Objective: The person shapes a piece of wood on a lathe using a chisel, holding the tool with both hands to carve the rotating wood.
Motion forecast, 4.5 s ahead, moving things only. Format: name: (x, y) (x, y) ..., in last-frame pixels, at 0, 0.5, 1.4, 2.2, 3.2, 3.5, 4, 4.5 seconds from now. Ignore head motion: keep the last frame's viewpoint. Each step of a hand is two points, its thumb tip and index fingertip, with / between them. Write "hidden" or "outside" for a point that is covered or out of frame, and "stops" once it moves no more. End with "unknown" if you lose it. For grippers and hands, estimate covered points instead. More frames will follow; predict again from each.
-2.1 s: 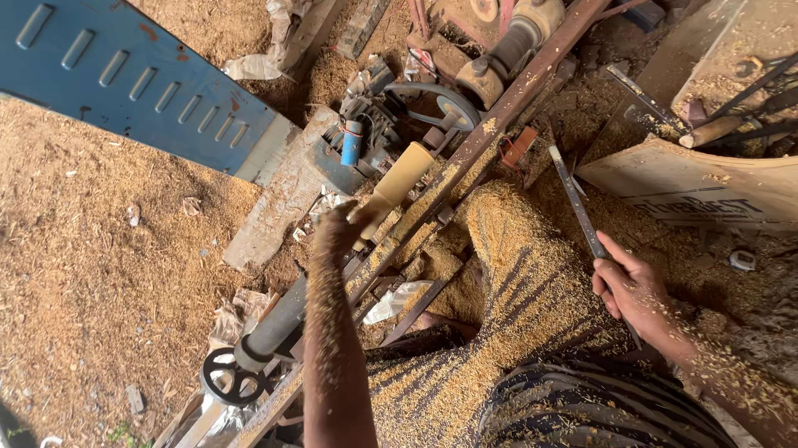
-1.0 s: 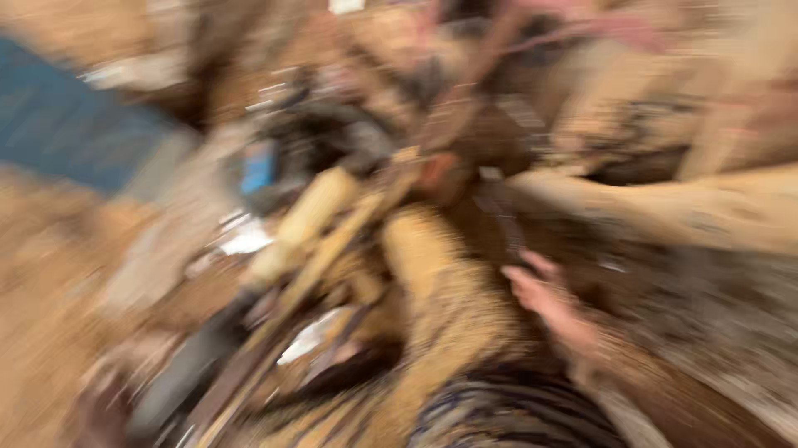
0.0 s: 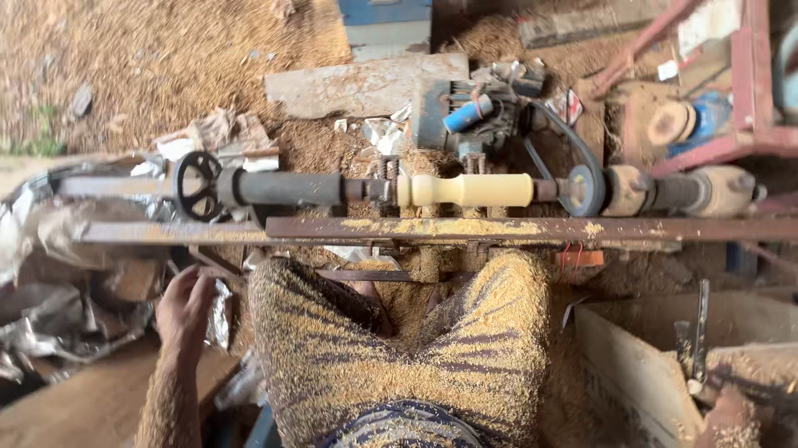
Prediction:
wooden-handled chisel: (708, 396) (603, 310) (323, 282) (313, 265) (317, 262) (317, 264) (305, 271) (292, 273)
left hand: (205, 279)/(195, 270) (246, 293)/(234, 275) (315, 272)/(312, 237) (317, 260)/(303, 229) (314, 261)/(304, 229) (314, 265)/(304, 228) (311, 267)/(300, 231) (304, 270)/(295, 232)
right hand: (578, 242)/(574, 240) (549, 254)/(546, 245) (352, 297)/(349, 266) (352, 292)/(350, 265) (357, 283)/(354, 257) (356, 287)/(353, 259) (347, 297)/(346, 269) (331, 299)/(335, 271)

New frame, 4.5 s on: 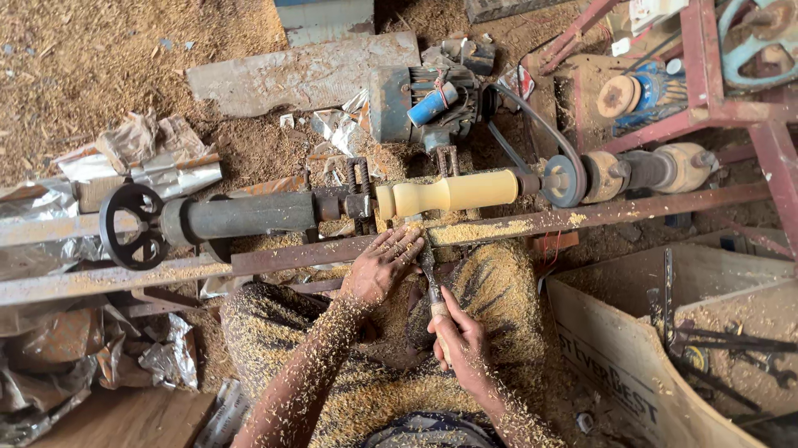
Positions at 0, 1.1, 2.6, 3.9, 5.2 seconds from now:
wooden-handled chisel: (434, 294) (412, 298) (371, 291) (380, 285) (423, 290)
left hand: (417, 277)/(422, 238) (400, 272)/(413, 243) (361, 267)/(391, 245) (364, 255)/(387, 238) (378, 235)/(403, 226)
right hand: (440, 319)/(445, 288) (411, 324)/(425, 292) (353, 310)/(369, 291) (366, 307)/(383, 287) (423, 318)/(432, 284)

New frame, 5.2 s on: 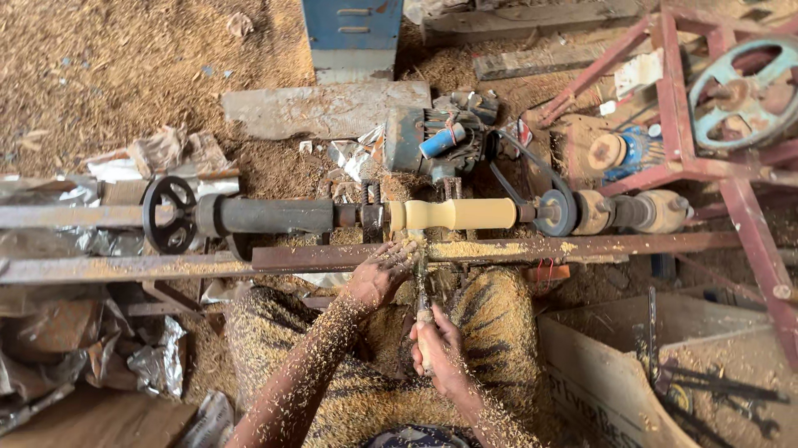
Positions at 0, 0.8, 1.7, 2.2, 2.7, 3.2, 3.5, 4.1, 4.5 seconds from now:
wooden-handled chisel: (423, 302) (445, 302) (456, 301) (460, 301) (458, 301) (449, 301) (438, 302) (411, 307) (397, 303)
left hand: (385, 248)/(410, 241) (414, 284)/(431, 250) (414, 284)/(431, 257) (421, 286)/(439, 253) (416, 287)/(436, 255) (393, 264)/(417, 249) (396, 279)/(404, 263) (377, 280)/(382, 275) (370, 281)/(370, 274)
right hand: (422, 326)/(433, 297) (449, 325)/(452, 294) (463, 320)/(463, 289) (467, 320)/(464, 288) (467, 320)/(463, 290) (456, 323)/(455, 293) (444, 326)/(449, 297) (409, 329)/(426, 306) (387, 320)/(401, 296)

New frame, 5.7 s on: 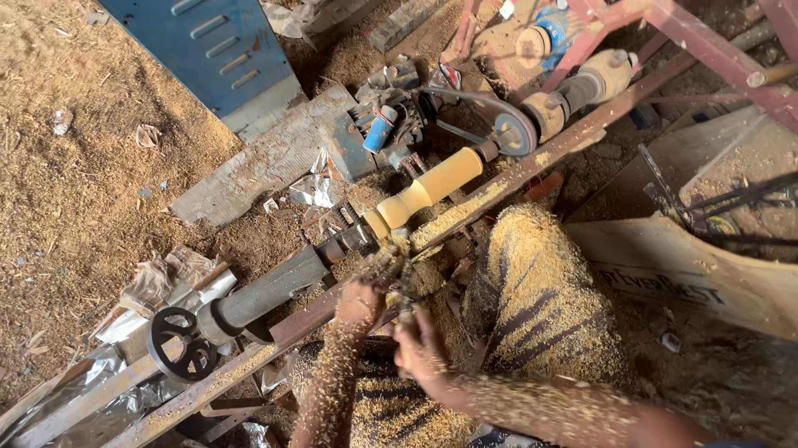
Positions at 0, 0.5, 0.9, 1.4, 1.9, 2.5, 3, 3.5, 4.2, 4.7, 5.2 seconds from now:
wooden-handled chisel: (404, 302) (423, 296) (427, 297) (437, 288) (446, 284) (458, 277) (461, 275) (439, 285) (414, 297) (392, 302) (382, 305)
left hand: (379, 292)/(381, 283) (390, 291)/(392, 278) (392, 288)/(397, 270) (398, 283)/(396, 284) (410, 267)/(412, 250) (414, 278)/(420, 247) (420, 272)/(423, 244) (404, 282)/(403, 280) (376, 287)/(376, 279) (373, 297)/(370, 281) (371, 296)/(370, 281)
right hand: (401, 327)/(411, 303) (428, 321)/(431, 287) (433, 321)/(433, 289) (445, 313)/(442, 284) (457, 304)/(451, 275) (474, 294)/(463, 263) (475, 290)/(461, 261) (451, 307)/(440, 278) (420, 321)/(428, 293) (387, 327)/(403, 295) (372, 328)/(380, 305)

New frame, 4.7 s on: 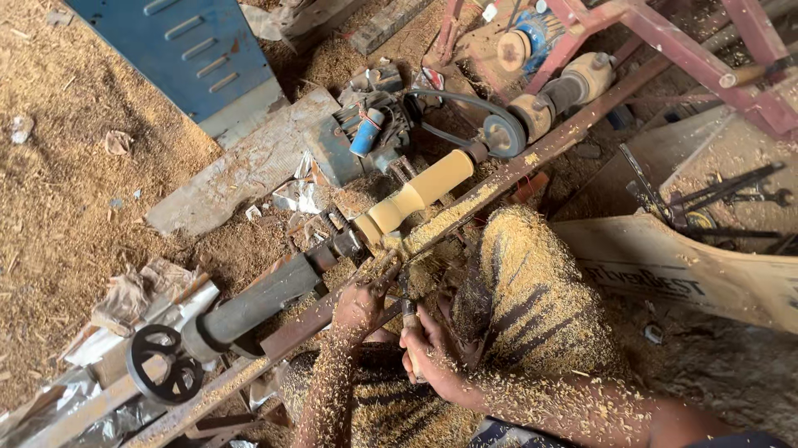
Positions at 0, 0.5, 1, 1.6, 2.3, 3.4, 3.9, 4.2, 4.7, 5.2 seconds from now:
wooden-handled chisel: (408, 309) (398, 312) (406, 309) (412, 308) (541, 285) (520, 293) (434, 316) stops
left hand: (387, 304)/(383, 289) (385, 304)/(383, 289) (384, 299)/(384, 286) (388, 294)/(389, 283) (383, 234)/(381, 209) (351, 328)/(361, 308) (389, 302)/(404, 266) (394, 300)/(401, 268) stops
right hand: (407, 333)/(420, 301) (392, 335)/(398, 312) (405, 335)/(408, 315) (417, 330)/(426, 301) (546, 318)/(536, 292) (547, 320)/(535, 293) (447, 340)/(438, 303) (442, 339)/(436, 302) stops

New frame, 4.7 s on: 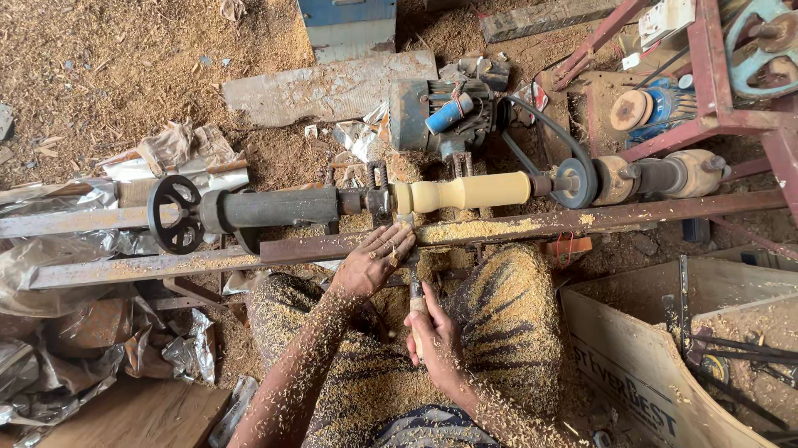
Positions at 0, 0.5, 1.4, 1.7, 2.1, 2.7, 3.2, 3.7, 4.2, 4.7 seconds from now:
wooden-handled chisel: (415, 290) (413, 292) (419, 291) (423, 290) (432, 288) (439, 290) (441, 280) (448, 275) (461, 271) (481, 260)
left hand: (393, 266)/(414, 234) (393, 266)/(413, 236) (400, 274)/(415, 242) (399, 269)/(415, 235) (400, 263)/(416, 230) (412, 269)/(407, 235) (411, 261)/(415, 228) (423, 260)/(417, 223) (427, 259)/(422, 225) (442, 251)/(430, 222)
right hand: (415, 316)/(427, 283) (410, 318)/(426, 282) (417, 318)/(430, 284) (425, 317)/(434, 282) (437, 313)/(443, 279) (447, 311)/(446, 282) (450, 302)/(450, 272) (460, 298)/(458, 269) (474, 287)/(467, 261) (496, 271)/(482, 247)

